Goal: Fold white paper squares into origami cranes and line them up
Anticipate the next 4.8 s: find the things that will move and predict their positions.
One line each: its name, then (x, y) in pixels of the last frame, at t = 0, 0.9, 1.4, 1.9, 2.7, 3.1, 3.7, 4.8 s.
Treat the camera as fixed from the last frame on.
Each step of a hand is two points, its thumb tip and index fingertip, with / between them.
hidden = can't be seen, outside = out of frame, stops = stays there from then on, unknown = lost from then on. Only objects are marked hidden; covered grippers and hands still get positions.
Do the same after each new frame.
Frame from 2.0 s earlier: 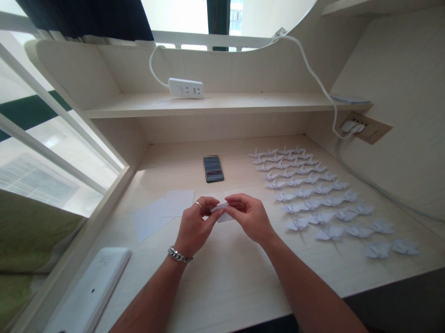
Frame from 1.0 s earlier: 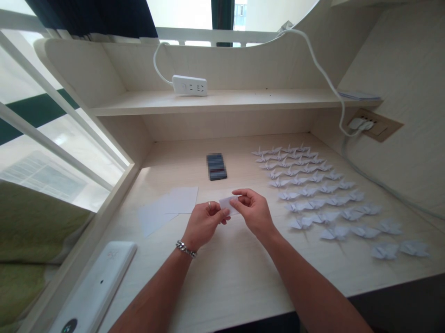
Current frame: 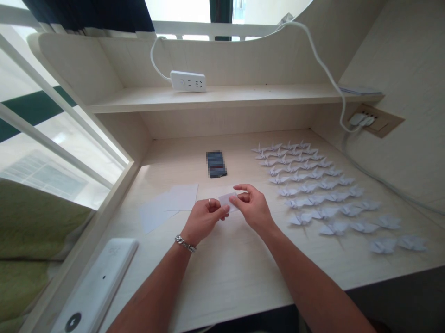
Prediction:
small folded white paper: (228, 203) (226, 196) (230, 202) (229, 203) (231, 208) (228, 207) (221, 199) (218, 201)
left hand: (231, 206)/(225, 217) (231, 203)/(227, 213) (230, 205)/(228, 204) (229, 203)/(228, 194) (232, 207)/(226, 207) (233, 208)/(227, 216) (225, 201)/(223, 204) (228, 203)/(223, 205)
right hand: (230, 198)/(234, 189) (229, 199)/(234, 188) (228, 198)/(229, 194) (230, 197)/(228, 188) (227, 200)/(228, 197) (227, 199)/(231, 189) (223, 204)/(228, 210) (221, 205)/(226, 212)

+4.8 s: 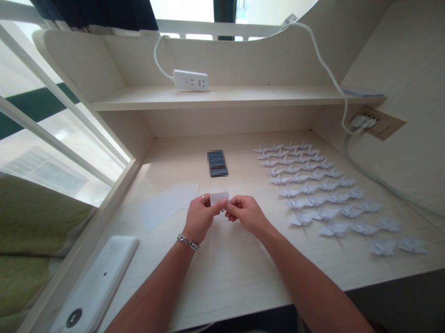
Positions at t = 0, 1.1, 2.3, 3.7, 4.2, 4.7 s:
left hand: (229, 202)/(223, 204) (224, 195)/(221, 206) (227, 202)/(221, 206) (222, 198)/(219, 197) (219, 198)/(214, 198) (221, 203)/(220, 201)
right hand: (222, 204)/(227, 211) (228, 195)/(227, 202) (224, 201)/(225, 201) (224, 203)/(227, 207) (226, 202)/(227, 202) (230, 205)/(224, 205)

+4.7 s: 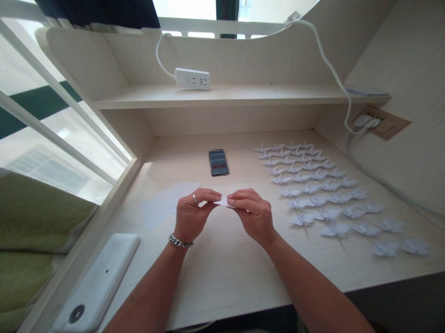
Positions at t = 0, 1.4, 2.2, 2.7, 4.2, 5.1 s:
small folded white paper: (223, 203) (224, 213) (222, 217) (224, 218) (222, 210) (224, 215)
left hand: (222, 202)/(221, 200) (225, 206)/(223, 205) (220, 209)/(220, 208) (224, 212)/(222, 210) (221, 200)/(216, 194) (227, 204)/(222, 197)
right hand: (231, 204)/(225, 205) (224, 207)/(225, 206) (226, 213)/(225, 207) (225, 212)/(223, 211) (224, 207)/(222, 204) (225, 207)/(227, 211)

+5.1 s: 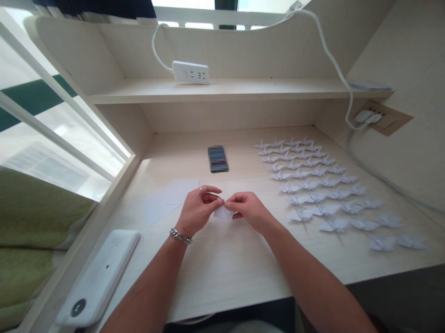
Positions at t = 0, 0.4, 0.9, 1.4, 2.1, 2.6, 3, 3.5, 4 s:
small folded white paper: (223, 211) (223, 211) (222, 209) (222, 208) (220, 206) (219, 204) (221, 203) (220, 207) (222, 200)
left hand: (226, 201)/(221, 194) (226, 200)/(220, 194) (223, 197)/(220, 190) (224, 196)/(220, 190) (220, 194)/(206, 189) (223, 194)/(211, 188) (221, 190)/(217, 192) stops

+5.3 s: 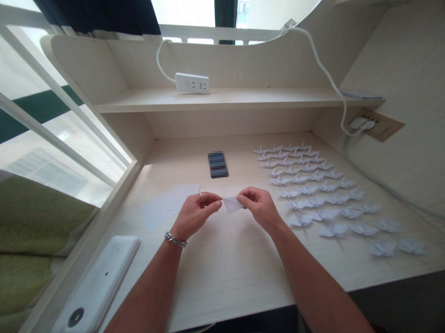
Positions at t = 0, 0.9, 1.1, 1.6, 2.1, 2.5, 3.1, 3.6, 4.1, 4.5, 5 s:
small folded white paper: (232, 203) (216, 208) (220, 211) (222, 196) (225, 206) (223, 200) (221, 210) (222, 208) (224, 208) (225, 207) (223, 211)
left hand: (221, 203)/(221, 201) (218, 197)/(216, 203) (222, 199)/(219, 204) (228, 202)/(223, 206) (229, 205)/(227, 205) (229, 200)/(226, 199) (223, 206)/(223, 205) (222, 205)/(224, 206) (223, 207)/(226, 208) stops
right hand: (238, 196)/(238, 200) (232, 210)/(231, 213) (226, 209)/(227, 212) (226, 204)/(229, 207) (229, 203)/(233, 205) (226, 200)/(230, 200) (225, 205)/(224, 202) (227, 203)/(227, 201) (229, 204)/(228, 201) (231, 199)/(227, 202) (225, 204)/(224, 206)

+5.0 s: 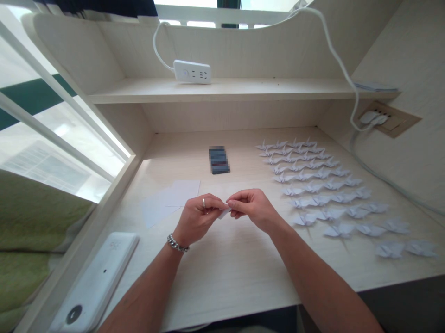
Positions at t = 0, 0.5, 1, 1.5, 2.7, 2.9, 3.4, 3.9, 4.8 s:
small folded white paper: (225, 210) (223, 207) (222, 207) (221, 207) (220, 201) stops
left hand: (226, 209)/(228, 211) (222, 204)/(226, 200) (224, 203)/(220, 197) (223, 199)/(222, 196) (220, 199)/(220, 202) (220, 198)/(219, 201) (219, 198)/(219, 201) (223, 200)/(221, 207) (220, 198)/(220, 202)

